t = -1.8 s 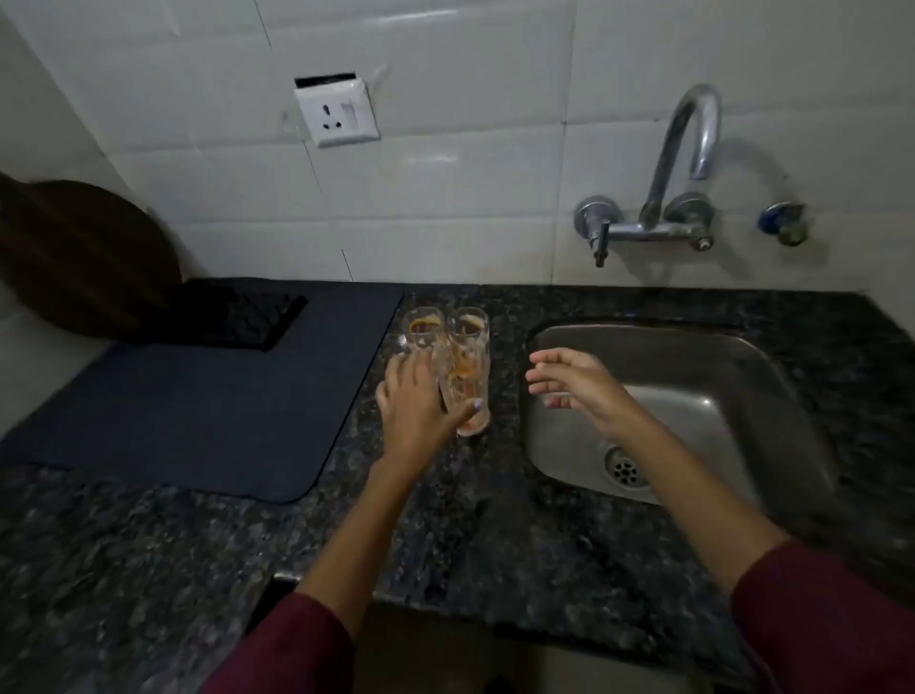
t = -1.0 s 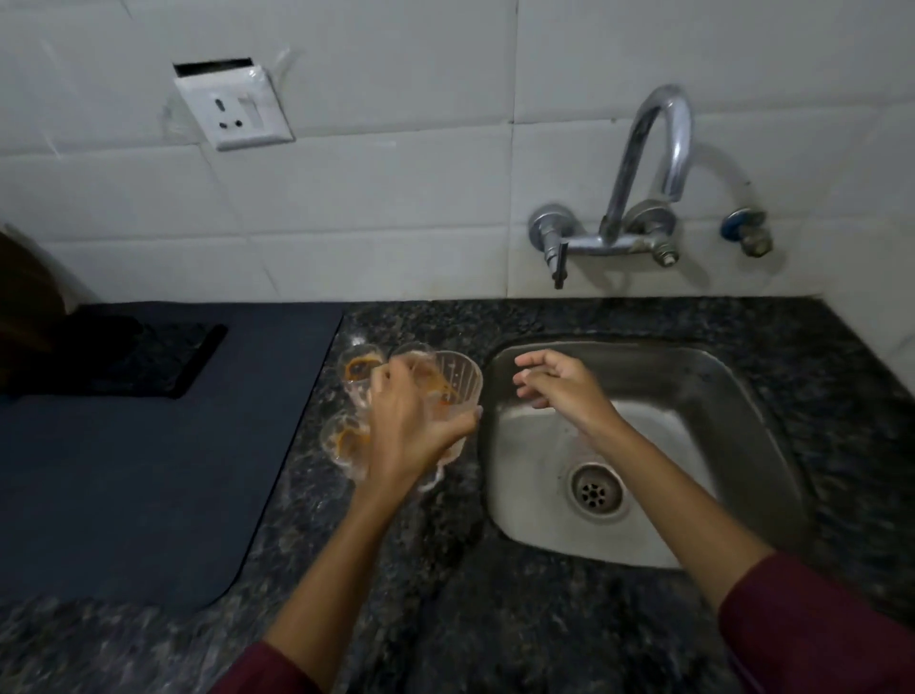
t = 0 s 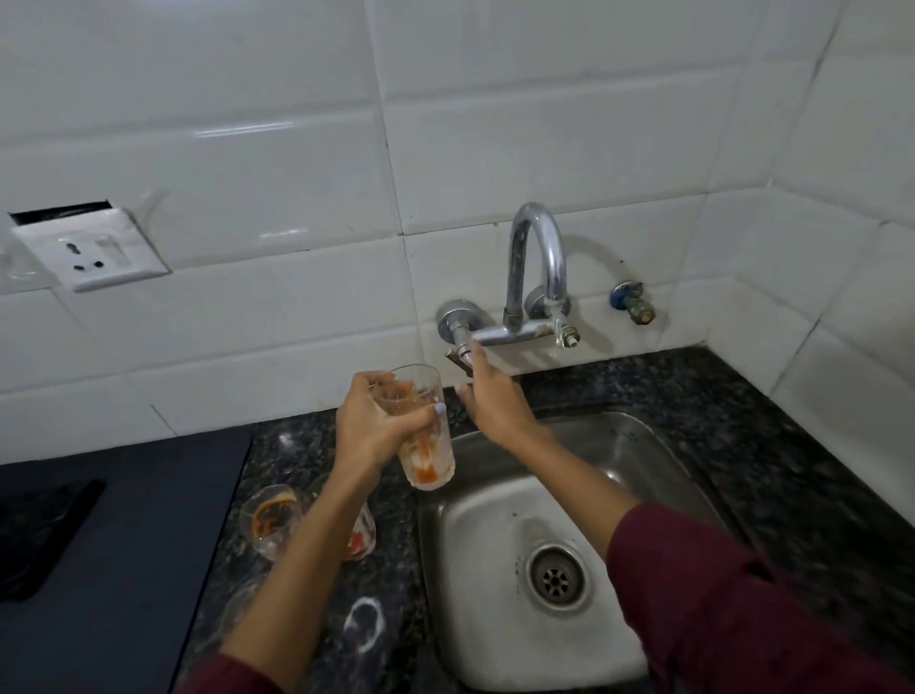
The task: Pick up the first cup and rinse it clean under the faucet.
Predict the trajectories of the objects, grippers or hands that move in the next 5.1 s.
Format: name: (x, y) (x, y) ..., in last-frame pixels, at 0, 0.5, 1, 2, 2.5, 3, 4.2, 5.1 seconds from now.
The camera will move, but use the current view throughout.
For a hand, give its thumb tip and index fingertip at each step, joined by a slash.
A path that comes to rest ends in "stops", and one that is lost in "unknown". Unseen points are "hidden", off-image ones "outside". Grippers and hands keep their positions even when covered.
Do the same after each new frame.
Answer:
clear ribbed drinking glass: (419, 426) (522, 470) (542, 478) (524, 462) (522, 459) (524, 474) (533, 527) (547, 533)
left hand: (441, 406)/(393, 375) (525, 424)/(522, 441) (581, 482)/(554, 427) (507, 424)/(509, 434) (497, 426)/(496, 430) (503, 447)/(505, 459) (525, 465)/(552, 495) (568, 527)/(572, 516)
right hand: (462, 385)/(470, 333) (563, 470)/(580, 435) (585, 484)/(552, 458) (552, 515)/(517, 490) (552, 494)/(514, 486) (565, 503)/(547, 496) (534, 477)/(539, 485) (561, 464)/(552, 480)

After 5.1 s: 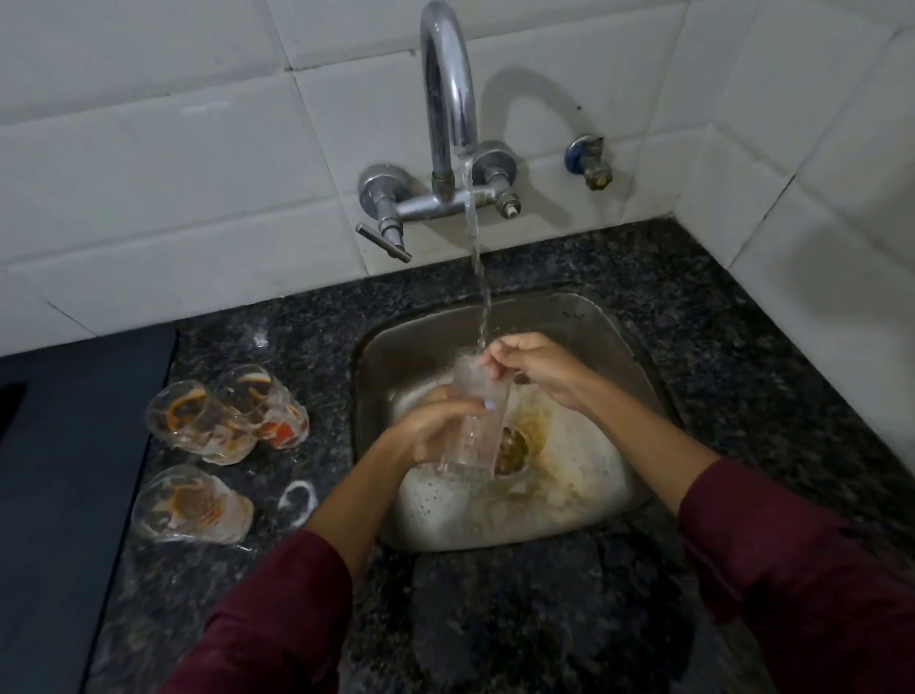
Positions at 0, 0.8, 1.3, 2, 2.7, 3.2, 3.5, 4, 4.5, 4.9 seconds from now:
clear ribbed drinking glass: (475, 416) (455, 375) (450, 367) (470, 340) (477, 408) (468, 399) (466, 349) (480, 352) (474, 335) (492, 350)
left hand: (494, 410)/(500, 399) (480, 383)/(485, 361) (479, 378)/(482, 351) (490, 360)/(459, 294) (483, 363)/(490, 377) (450, 340)/(463, 355) (439, 290)/(457, 319) (462, 291)/(475, 312) (427, 318)/(460, 328) (488, 325)/(509, 336)
right hand: (490, 349)/(479, 365) (475, 317)/(467, 344) (476, 311)/(467, 339) (452, 308)/(459, 337) (514, 346)/(505, 338) (478, 387)/(492, 362) (467, 401)/(460, 301) (480, 401)/(475, 291) (472, 377)/(466, 311) (477, 352)/(483, 313)

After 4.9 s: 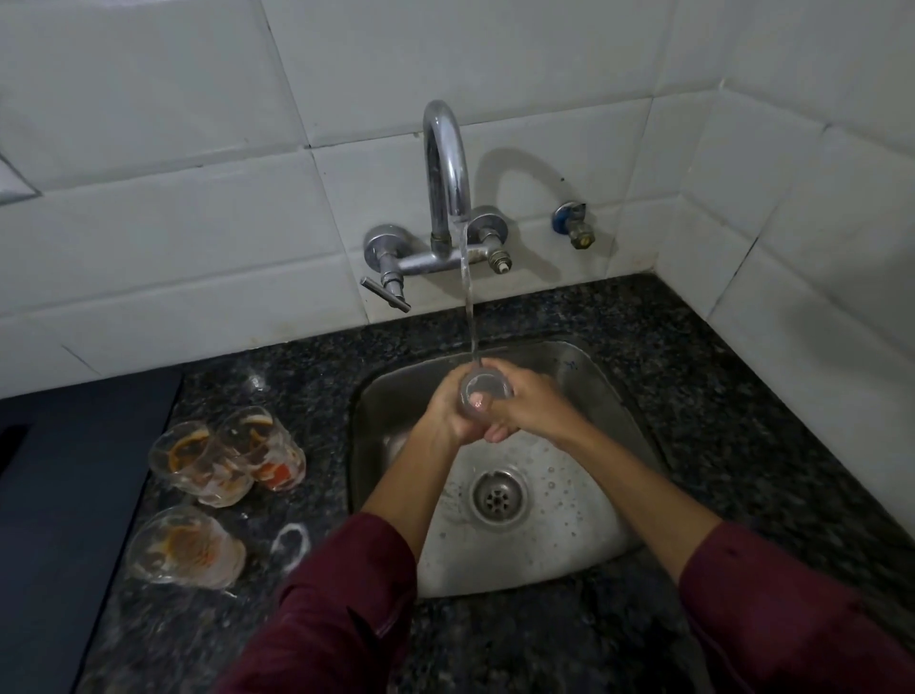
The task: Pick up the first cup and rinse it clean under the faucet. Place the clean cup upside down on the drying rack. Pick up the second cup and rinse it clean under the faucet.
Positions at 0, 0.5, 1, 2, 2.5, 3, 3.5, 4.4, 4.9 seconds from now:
clear ribbed drinking glass: (485, 393) (482, 403) (494, 447) (528, 461) (422, 408) outside outside outside outside
left hand: (481, 370)/(501, 381) (500, 445)/(481, 381) (410, 344)/(396, 335) (471, 445)/(467, 384) (433, 446)/(407, 382) outside outside outside outside
right hand: (470, 395)/(476, 359) (488, 424)/(476, 387) (464, 437)/(477, 402) (507, 437)/(495, 471) (433, 373)/(414, 416) outside outside outside outside

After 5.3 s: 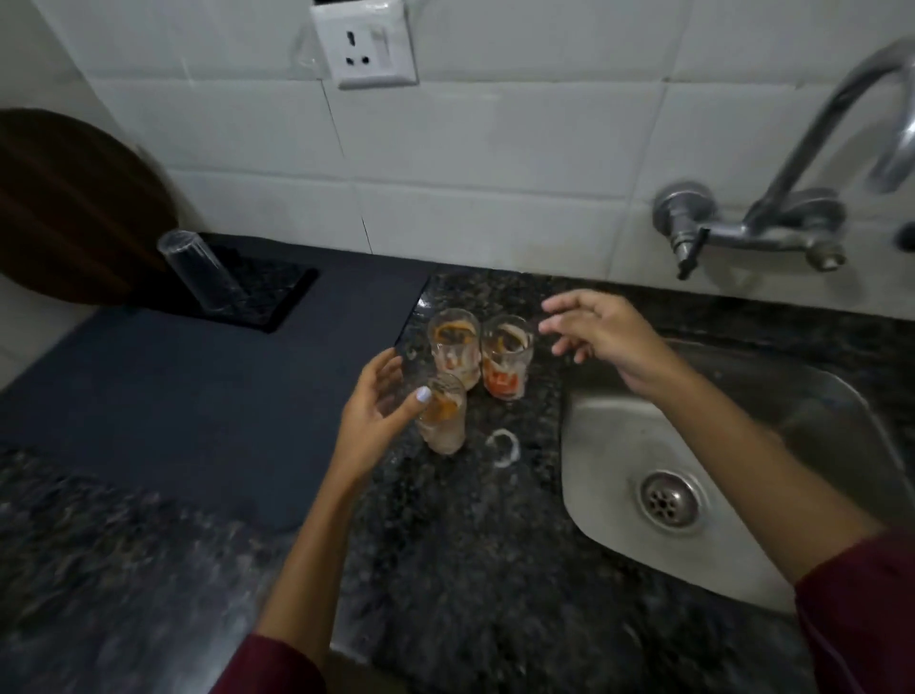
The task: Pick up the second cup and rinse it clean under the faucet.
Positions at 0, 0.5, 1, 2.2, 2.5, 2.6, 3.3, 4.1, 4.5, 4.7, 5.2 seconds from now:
clear diamond-patterned drinking glass: (442, 414) (446, 415) (631, 281) (751, 390) (740, 380) (737, 378) (725, 342) (710, 353) (710, 369) (703, 367) (687, 401)
left hand: (431, 387)/(400, 350) (480, 419)/(434, 392) (660, 297)/(619, 250) (784, 382)/(766, 372) (776, 416)/(766, 361) (771, 396)/(754, 343) (696, 335)/(723, 342) (688, 324)/(702, 335) (686, 344)/(698, 352) (687, 338)/(700, 349) (671, 385)/(681, 405)
right hand: (553, 325)/(544, 312) (596, 406)/(586, 395) (688, 277)/(704, 267) (723, 431)/(802, 355) (768, 406)/(740, 387) (769, 376)/(744, 379) (730, 372)/(725, 337) (704, 387)/(699, 363) (704, 395)/(690, 370) (711, 395)/(685, 364) (717, 389)/(711, 393)

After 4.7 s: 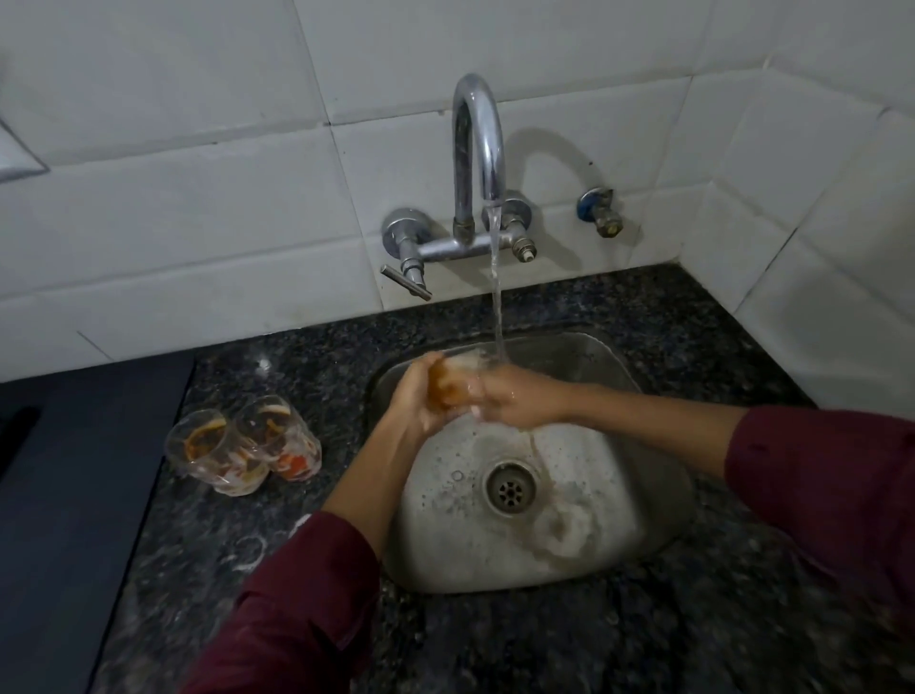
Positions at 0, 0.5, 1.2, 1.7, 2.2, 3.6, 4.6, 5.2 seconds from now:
clear diamond-patterned drinking glass: (460, 381) (463, 414) (480, 470) (479, 415) (474, 400) (483, 454) (487, 383) (492, 386)
left hand: (446, 354)/(459, 361) (451, 400)/(468, 414) (491, 434)/(514, 467) (506, 420)/(498, 402) (503, 403)/(498, 388) (519, 438)/(514, 434) (479, 335)/(493, 355) (463, 354)/(479, 368)
right hand: (467, 408)/(441, 385) (476, 397)/(474, 402) (497, 431)/(485, 443) (502, 372)/(492, 394) (496, 355)/(483, 374) (506, 404)/(497, 407) (481, 421)/(490, 330) (485, 441)/(489, 346)

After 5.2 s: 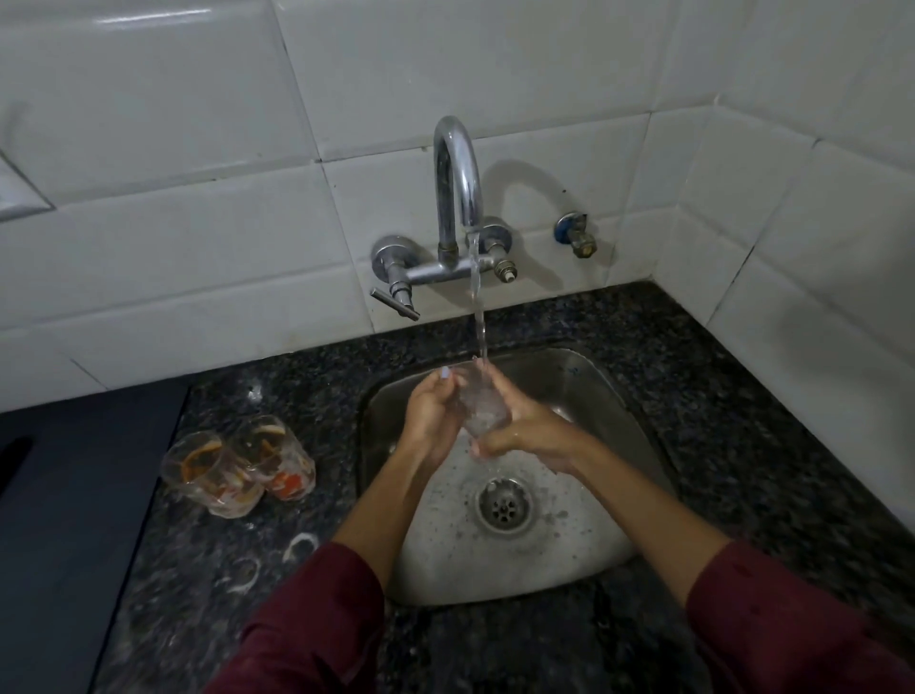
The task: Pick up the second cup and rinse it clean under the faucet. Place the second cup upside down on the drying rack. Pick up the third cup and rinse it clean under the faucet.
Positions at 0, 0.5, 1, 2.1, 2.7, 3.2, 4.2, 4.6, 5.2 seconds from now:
clear diamond-patterned drinking glass: (479, 399) (482, 400) (485, 407) (544, 448) (335, 398) outside outside outside outside
left hand: (451, 371)/(466, 383) (495, 377)/(505, 387) (501, 436)/(485, 380) (405, 333)/(396, 322) (378, 419)/(340, 391) outside outside outside (256, 467)/(232, 434)
right hand: (473, 452)/(474, 362) (491, 422)/(490, 372) (466, 422)/(481, 380) (508, 445)/(516, 442) (297, 410)/(310, 346) outside outside outside (326, 421)/(312, 393)

